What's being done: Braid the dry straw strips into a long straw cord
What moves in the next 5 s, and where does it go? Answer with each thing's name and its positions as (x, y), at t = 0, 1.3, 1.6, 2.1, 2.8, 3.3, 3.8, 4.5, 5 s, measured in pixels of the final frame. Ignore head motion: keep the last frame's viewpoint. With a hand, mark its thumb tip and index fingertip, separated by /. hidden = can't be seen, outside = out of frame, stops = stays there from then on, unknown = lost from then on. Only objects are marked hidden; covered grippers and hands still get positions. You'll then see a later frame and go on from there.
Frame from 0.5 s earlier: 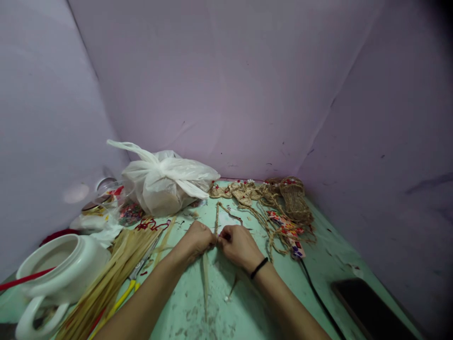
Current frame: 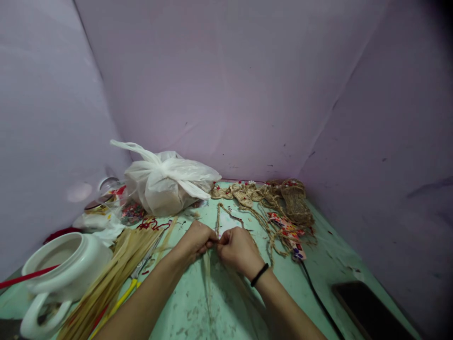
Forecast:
right hand: (224, 248)/(220, 254) (220, 245)/(220, 244) (219, 245)/(220, 242) (224, 246)/(219, 248) (213, 254)/(211, 254) (216, 242)/(220, 244) (218, 245)/(223, 249) (218, 244)/(220, 247) (219, 247)/(219, 247)

